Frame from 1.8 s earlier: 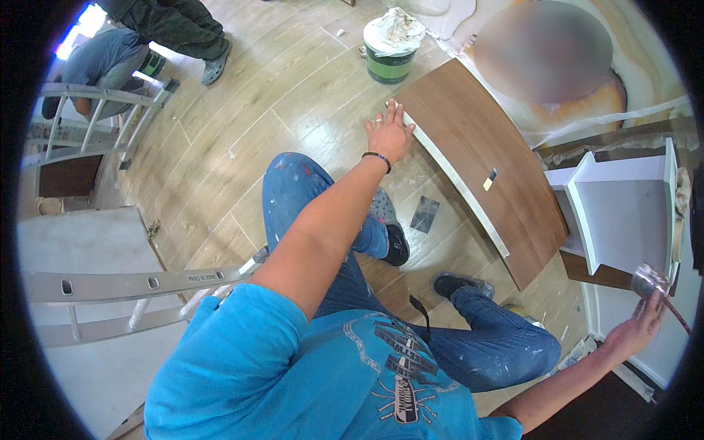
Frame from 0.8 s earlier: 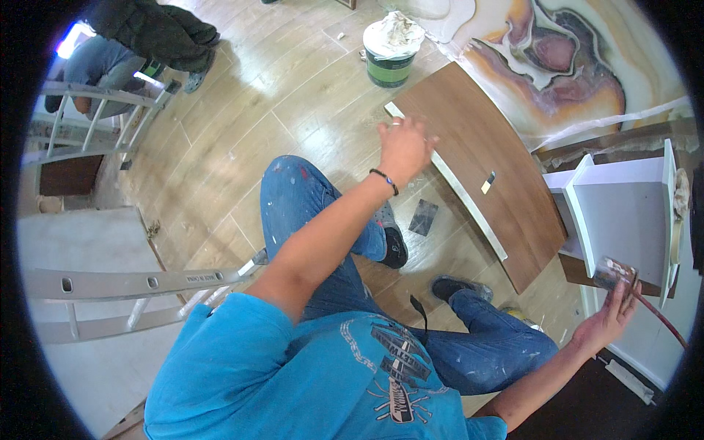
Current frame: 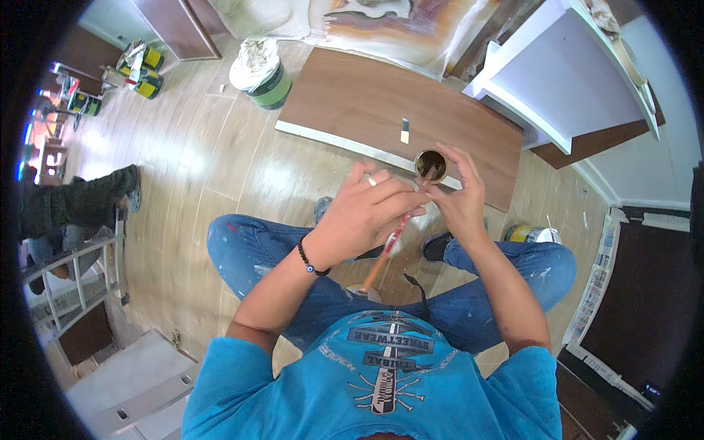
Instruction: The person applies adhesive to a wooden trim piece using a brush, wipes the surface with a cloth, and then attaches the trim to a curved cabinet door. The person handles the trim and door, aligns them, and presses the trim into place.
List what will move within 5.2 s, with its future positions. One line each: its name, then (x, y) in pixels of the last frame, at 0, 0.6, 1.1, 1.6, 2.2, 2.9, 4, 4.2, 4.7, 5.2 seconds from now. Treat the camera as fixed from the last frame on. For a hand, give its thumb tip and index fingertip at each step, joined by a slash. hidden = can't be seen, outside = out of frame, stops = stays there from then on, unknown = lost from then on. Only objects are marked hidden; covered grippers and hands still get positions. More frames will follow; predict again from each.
small metal can: (430, 166) (449, 147) (455, 146) (459, 149) (453, 145) (492, 135) (553, 124) stops
thin red-handled paintbrush: (398, 230) (333, 165) (339, 176) (336, 160) (343, 143) (348, 136) (404, 179) stops
left hand: (408, 216)/(426, 197) (348, 167)/(347, 153) (355, 178)/(361, 168) (374, 167)/(377, 156) (348, 142)/(352, 135) (321, 132)/(335, 131) (422, 179)/(420, 178) stops
right hand: (424, 183)/(437, 147) (439, 162)/(452, 127) (445, 163)/(457, 127) (448, 165)/(462, 129) (437, 162)/(455, 125) (472, 148)/(496, 116) (569, 124)/(581, 103) (567, 122)/(579, 100) (561, 112)/(574, 92) (559, 108)/(573, 89)

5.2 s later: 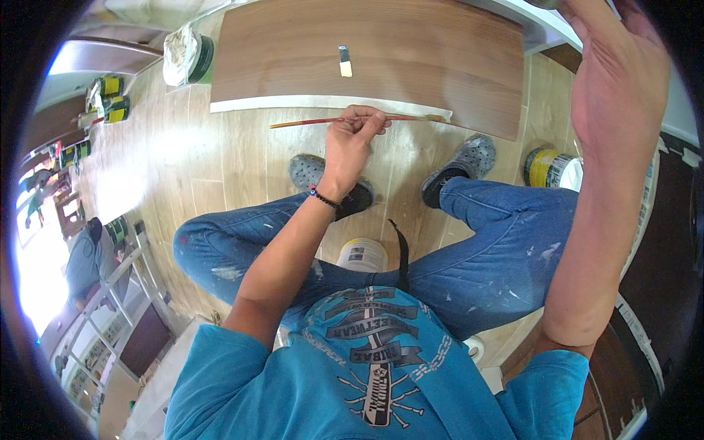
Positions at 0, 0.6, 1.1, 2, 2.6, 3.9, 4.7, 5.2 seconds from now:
small metal can: (546, 3) outside outside outside outside outside outside outside
thin red-handled paintbrush: (357, 119) (307, 127) (367, 120) (343, 119) (266, 137) (329, 179) (370, 149) (334, 139)
left hand: (381, 114)/(381, 115) (321, 118)/(325, 118) (395, 117)/(395, 118) (365, 114)/(367, 115) (285, 123)/(288, 122) (326, 157)/(326, 138) (404, 141)/(406, 135) (362, 131)/(366, 126)

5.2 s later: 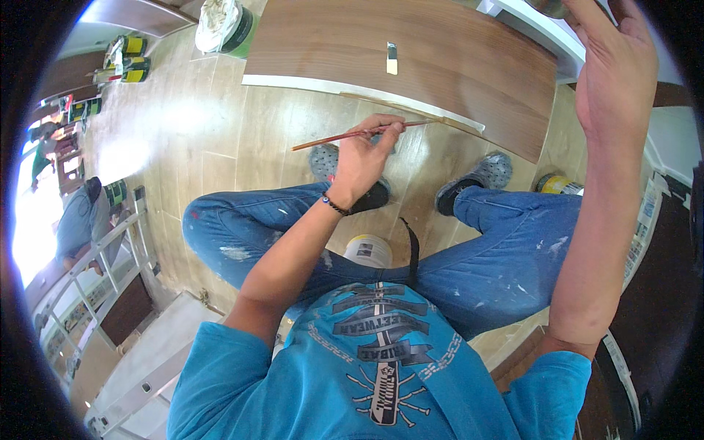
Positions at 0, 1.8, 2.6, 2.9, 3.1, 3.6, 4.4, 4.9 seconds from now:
small metal can: (550, 8) outside (552, 0) outside outside outside outside (439, 24)
thin red-handled paintbrush: (368, 131) (361, 174) (399, 140) (353, 130) (323, 127) (258, 123) (201, 137) (246, 177)
left hand: (398, 128)/(401, 124) (379, 151)/(383, 142) (431, 139)/(430, 134) (383, 124)/(385, 122) (351, 118)/(352, 115) (278, 109)/(283, 106) (206, 122)/(212, 106) (316, 101)/(302, 92)

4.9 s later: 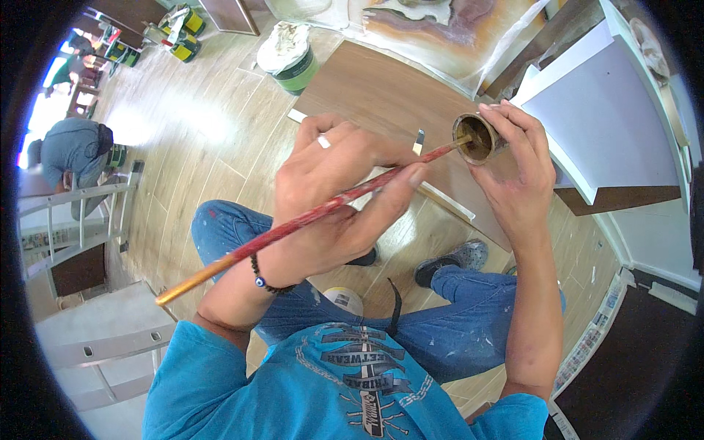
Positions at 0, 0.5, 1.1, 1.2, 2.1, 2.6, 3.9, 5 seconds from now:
small metal can: (477, 137) (468, 143) (493, 130) (506, 126) (618, 265) (622, 265) (620, 274) (616, 280)
thin red-handled paintbrush: (341, 200) (365, 218) (257, 112) (214, 116) (278, 174) (277, 172) (300, 192) (275, 162)
left hand: (409, 171)/(406, 163) (425, 173)/(428, 171) (218, 105)/(244, 103) (180, 119)/(206, 110) (283, 152)/(279, 146) (282, 147)/(280, 141) (307, 164)/(307, 160) (296, 149)/(297, 149)
right hand: (476, 157)/(483, 109) (471, 165)/(468, 117) (484, 154)/(497, 101) (494, 146)/(511, 95) (620, 263)/(630, 256) (619, 267)/(632, 257) (622, 274)/(634, 267) (621, 278)/(632, 271)

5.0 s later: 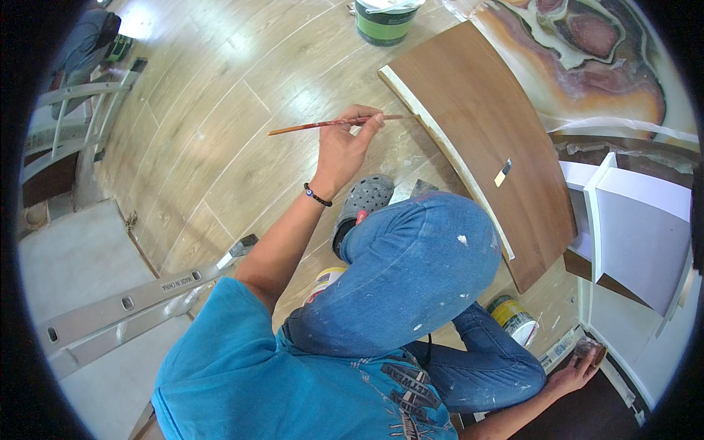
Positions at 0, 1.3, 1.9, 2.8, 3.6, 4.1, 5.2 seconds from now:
small metal can: (588, 352) (588, 354) (589, 349) (630, 273) hidden hidden (642, 277)
thin red-handled paintbrush: (343, 122) (344, 132) (326, 127) (470, 238) (473, 248) (474, 256) (443, 194)
left hand: (379, 119)/(377, 117) (372, 115)/(371, 111) (350, 114)/(356, 108) (493, 254)/(489, 245) (489, 259)/(490, 253) (493, 266)/(494, 262) (467, 210)/(465, 202)
right hand: (593, 353)/(601, 350) (592, 354)/(599, 353) (589, 350)/(600, 347) (646, 276)/(657, 266) (663, 285)/(670, 271) (665, 281)/(670, 271) (665, 277)/(672, 264)

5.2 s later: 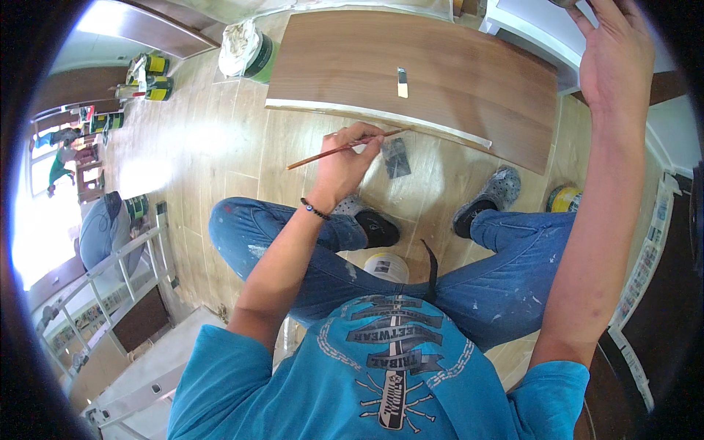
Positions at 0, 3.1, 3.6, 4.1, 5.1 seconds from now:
small metal can: (564, 2) hidden hidden outside hidden
thin red-handled paintbrush: (349, 146) (279, 150) (324, 160) (341, 184) (405, 157)
left hand: (381, 140)/(379, 135) (285, 130)/(282, 128) (328, 137)/(325, 133) (374, 161)/(376, 153) (434, 153)/(430, 146)

